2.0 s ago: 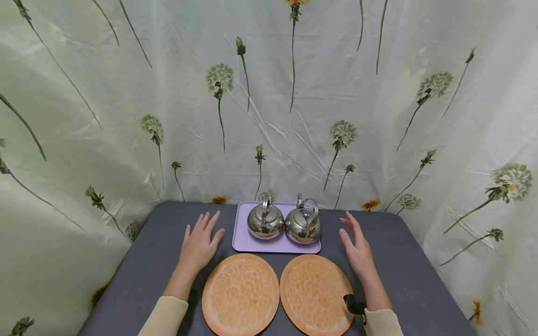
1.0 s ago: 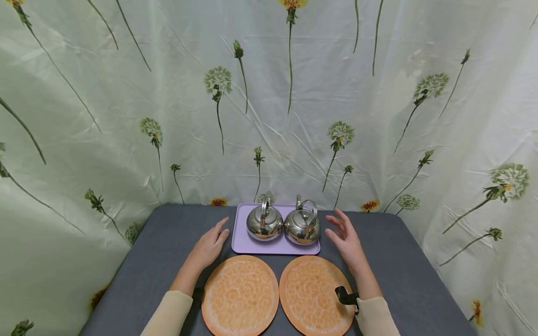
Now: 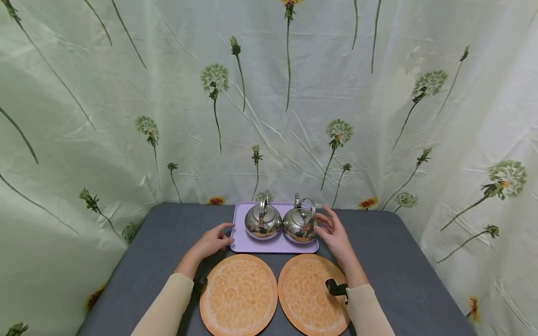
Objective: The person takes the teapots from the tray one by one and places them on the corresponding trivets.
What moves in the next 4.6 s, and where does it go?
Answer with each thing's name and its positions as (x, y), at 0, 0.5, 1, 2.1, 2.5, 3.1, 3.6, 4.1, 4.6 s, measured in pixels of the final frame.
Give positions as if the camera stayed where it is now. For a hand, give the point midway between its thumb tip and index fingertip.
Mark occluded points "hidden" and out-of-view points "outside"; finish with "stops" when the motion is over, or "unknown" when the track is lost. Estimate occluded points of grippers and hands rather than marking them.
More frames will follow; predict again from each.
stainless steel teapot: (300, 224) (300, 224) (300, 224) (300, 227) (300, 227) (299, 226) (297, 232) (291, 240) (285, 249)
right hand: (317, 216) (311, 212) (308, 211) (302, 213) (302, 214) (301, 216) (299, 222) (295, 232) (288, 240)

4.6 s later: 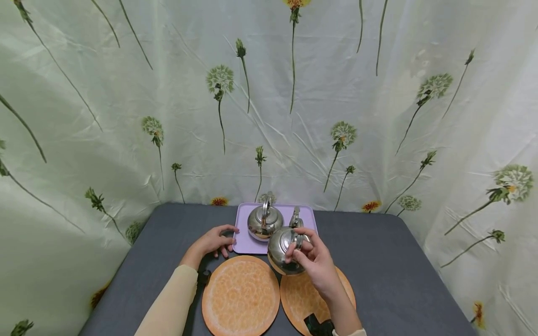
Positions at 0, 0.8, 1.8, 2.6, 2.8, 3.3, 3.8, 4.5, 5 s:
stainless steel teapot: (288, 250) (278, 261) (261, 275) (252, 286) (252, 287) (248, 288) stops
right hand: (291, 242) (279, 253) (257, 269) (245, 283) (243, 283) (239, 284) (236, 284) (234, 284) (241, 276)

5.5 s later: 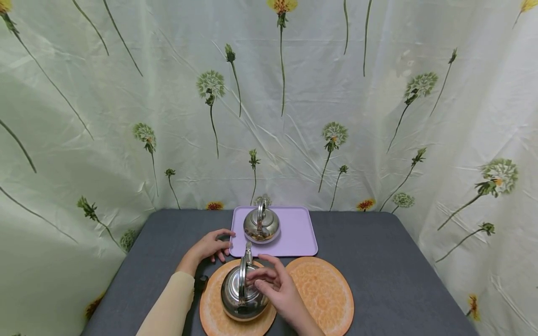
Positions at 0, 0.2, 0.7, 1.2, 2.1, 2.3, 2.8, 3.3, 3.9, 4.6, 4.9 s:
right hand: (253, 269) (259, 265) (276, 249) (283, 236) (282, 224) (280, 222) (275, 217) (271, 216) (267, 215) (261, 214) (258, 213)

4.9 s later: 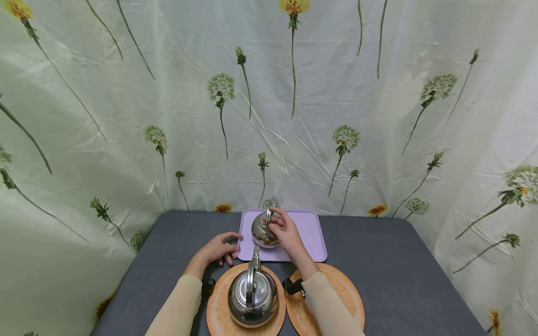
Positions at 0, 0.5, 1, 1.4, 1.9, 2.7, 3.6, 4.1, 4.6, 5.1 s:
stainless steel teapot: (269, 229) (269, 229) (269, 229) (269, 229) (268, 229) (270, 229) (287, 238) (293, 244) (298, 248) (306, 252)
right hand: (266, 217) (265, 217) (264, 216) (265, 216) (266, 218) (270, 217) (290, 227) (297, 232) (304, 235) (311, 240)

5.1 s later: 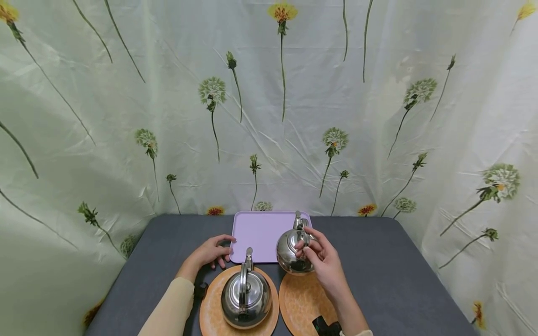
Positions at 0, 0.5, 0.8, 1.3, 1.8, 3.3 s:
stainless steel teapot: (298, 251) (302, 256) (307, 262) (311, 270) (315, 277) (321, 291)
right hand: (303, 239) (309, 242) (314, 248) (320, 258) (323, 265) (330, 286)

